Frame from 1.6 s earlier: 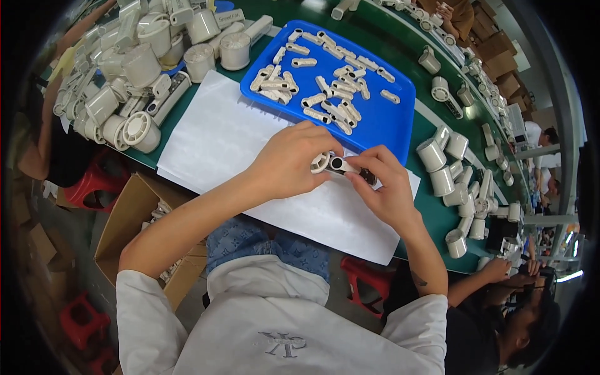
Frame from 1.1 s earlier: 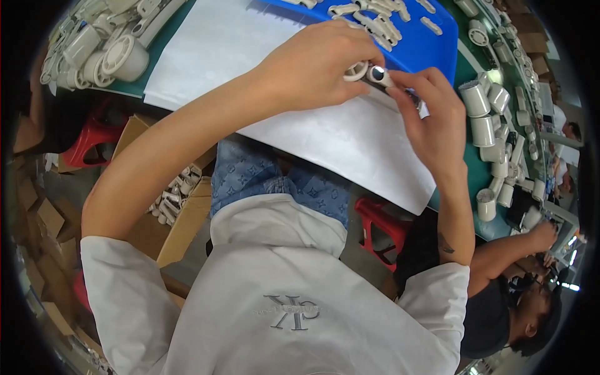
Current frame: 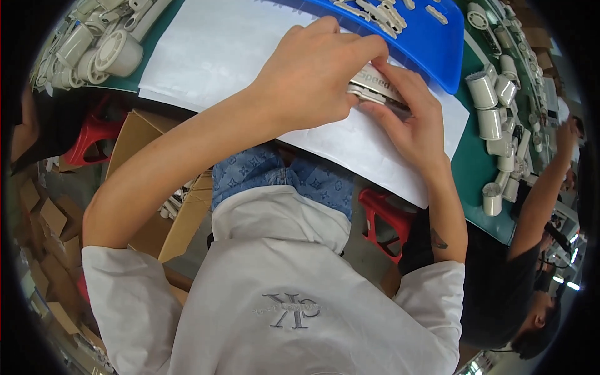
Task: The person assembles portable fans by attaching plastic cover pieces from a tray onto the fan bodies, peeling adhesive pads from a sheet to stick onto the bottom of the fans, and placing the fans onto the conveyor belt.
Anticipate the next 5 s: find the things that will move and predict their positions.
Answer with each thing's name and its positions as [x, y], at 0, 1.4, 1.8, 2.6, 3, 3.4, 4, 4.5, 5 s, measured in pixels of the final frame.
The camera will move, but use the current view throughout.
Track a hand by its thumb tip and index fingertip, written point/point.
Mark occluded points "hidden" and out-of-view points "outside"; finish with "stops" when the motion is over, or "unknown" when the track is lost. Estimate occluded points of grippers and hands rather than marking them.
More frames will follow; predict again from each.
white handheld fan: [371, 82] [529, 65] [514, 53] stops
white handheld fan: [482, 25] [482, 25] [482, 25] [466, 16] [386, 65] [368, 67] [391, 7] [372, 63] [368, 53]
small white plastic cover: [367, 95] [530, 63] hidden hidden hidden hidden hidden hidden hidden
left hand: [353, 91]/[376, 62] [441, 166]/[421, 163] [439, 169]/[426, 166] [451, 123]/[493, 92] [368, 76]/[374, 39] [345, 80]/[356, 39] [423, 288]/[467, 282] [348, 85]/[367, 51] [349, 74]/[362, 47]
right hand: [365, 107]/[374, 67] [525, 71]/[529, 75] [524, 71]/[529, 74] [485, 55]/[477, 47] [415, 7]/[420, 2] [423, 11]/[426, 6] [477, 307]/[484, 283] [382, 81]/[386, 62] [383, 79]/[384, 61]

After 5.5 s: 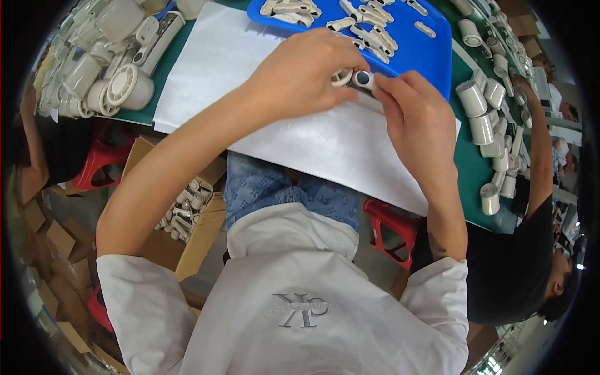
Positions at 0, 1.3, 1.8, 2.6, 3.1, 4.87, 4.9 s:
white handheld fan: [359, 84] [375, 72] [387, 90] [358, 98] [335, 72] [502, 42] [502, 42]
white handheld fan: [472, 36] [472, 36] [472, 36] [472, 36] [472, 36] [436, 16] [434, 15]
small white plastic cover: [369, 82] [370, 77] [369, 109] [351, 120] [366, 88] hidden hidden
left hand: [348, 94]/[359, 69] [353, 88]/[359, 64] [350, 110]/[359, 97] [344, 120]/[351, 94] [364, 104]/[354, 53] [420, 186]/[411, 179] [420, 186]/[412, 179]
right hand: [384, 98]/[378, 84] [382, 88]/[380, 79] [372, 112]/[371, 80] [354, 125]/[359, 90] [385, 130]/[418, 77] [446, 34]/[446, 16] [446, 35]/[446, 19]

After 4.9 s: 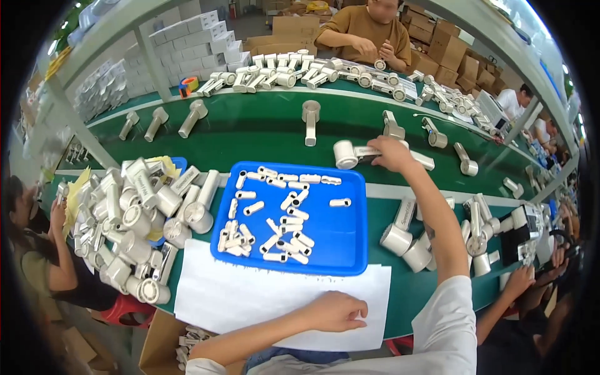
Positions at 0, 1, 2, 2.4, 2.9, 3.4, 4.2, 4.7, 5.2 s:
white handheld fan: [356, 154] [282, 293] [291, 281] [286, 279] [285, 280] [284, 284] [290, 297] [291, 291] [290, 271]
small white plastic cover: [340, 202] [340, 202] [307, 253] [290, 277] [294, 273] [289, 281] [290, 300] [292, 298] [287, 286]
left hand: [362, 325]/[356, 321] outside [282, 287]/[280, 270] [283, 287]/[279, 269] [282, 288]/[280, 270] [282, 288]/[280, 273] [282, 302]/[281, 297] [288, 296]/[283, 284] [300, 294]/[278, 264]
right hand: [374, 165]/[370, 147] [310, 302]/[306, 283] [336, 213]/[331, 204] [300, 270]/[296, 263] [311, 278]/[300, 269] [302, 285]/[295, 275] [300, 299]/[293, 279] [297, 301]/[293, 275] [307, 314]/[315, 263]

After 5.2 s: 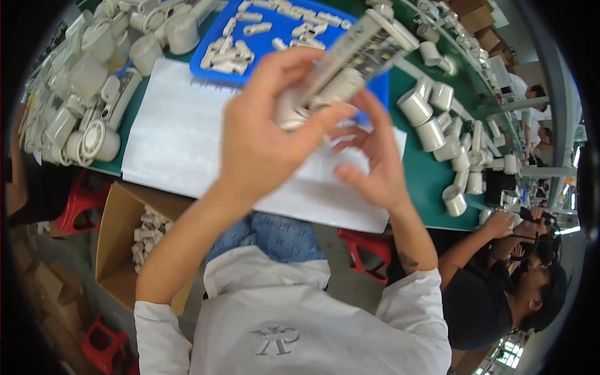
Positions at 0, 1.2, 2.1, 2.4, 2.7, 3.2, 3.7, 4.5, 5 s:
white handheld fan: [342, 73] [454, 62] [459, 46] stops
white handheld fan: [421, 38] [421, 38] [368, 70] [295, 111] [280, 111] [282, 101] [287, 109] [273, 106] [288, 152]
small white plastic cover: hidden hidden hidden hidden [331, 43] [312, 90] [296, 107] [290, 99] [291, 150]
left hand: [346, 116]/[324, 62] [392, 183]/[377, 183] [345, 94]/[340, 29] [272, 139]/[274, 101] [271, 130]/[264, 81] [297, 103]/[305, 77] [278, 134]/[283, 93] [274, 113]/[282, 90] [284, 149]/[283, 129]
right hand: [333, 164]/[355, 93] [458, 57]/[461, 54] [408, 91]/[399, 49] [345, 59]/[339, 45] [338, 52]/[337, 42] [334, 105]/[323, 79] [308, 116]/[300, 101] [308, 109]/[301, 108] [300, 161]/[295, 119]

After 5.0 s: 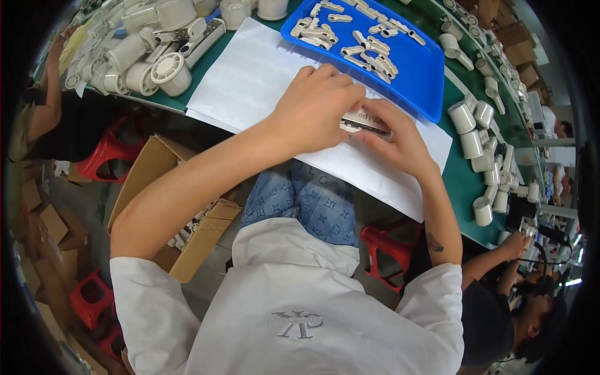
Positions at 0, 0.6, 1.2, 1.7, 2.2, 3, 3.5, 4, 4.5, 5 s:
white handheld fan: [361, 120] [355, 113] [422, 66] [491, 65] [504, 103] [498, 79] stops
white handheld fan: [455, 51] [455, 51] [455, 51] [455, 51] [455, 51] [444, 34] [462, 59] [379, 90] [387, 72] [374, 84]
small white plastic cover: [352, 127] [352, 125] [416, 79] [487, 67] hidden hidden hidden hidden hidden hidden
left hand: [347, 125]/[351, 105] [339, 125]/[348, 98] [426, 106]/[404, 53] [451, 168]/[436, 161] [437, 196]/[424, 190] [426, 193]/[421, 187] [432, 100]/[412, 50] [338, 119]/[354, 83] [361, 91]/[362, 58] [351, 104]/[352, 81]
right hand: [358, 138]/[358, 102] [350, 136]/[356, 100] [384, 149]/[412, 88] [480, 94]/[500, 80] [499, 108]/[508, 112] [442, 56]/[446, 43] [447, 101]/[451, 70] [380, 71]/[383, 68] [390, 69]/[392, 64] [387, 75]/[388, 69]

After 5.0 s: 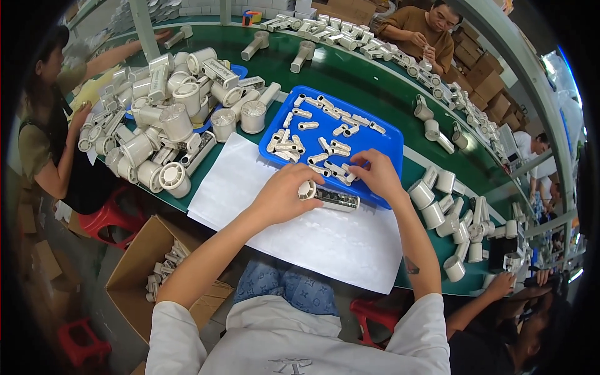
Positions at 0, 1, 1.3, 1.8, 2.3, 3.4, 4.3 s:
white handheld fan: [327, 196] [321, 192] [320, 194] [319, 192] [317, 195] [318, 212] [397, 126]
small white plastic cover: [351, 174] [330, 190] [326, 193] [326, 189] [322, 194] [317, 218] [396, 116]
left hand: [318, 204]/[318, 185] [316, 203]/[317, 182] [313, 202]/[317, 184] [312, 198]/[317, 180] [309, 204]/[318, 187] [313, 220]/[318, 197] [353, 212]/[346, 207]
right hand: [351, 169]/[353, 163] [334, 198]/[327, 181] [333, 199]/[328, 182] [332, 197]/[332, 186] [330, 199]/[332, 190] [319, 226]/[320, 198] [390, 174]/[410, 133]

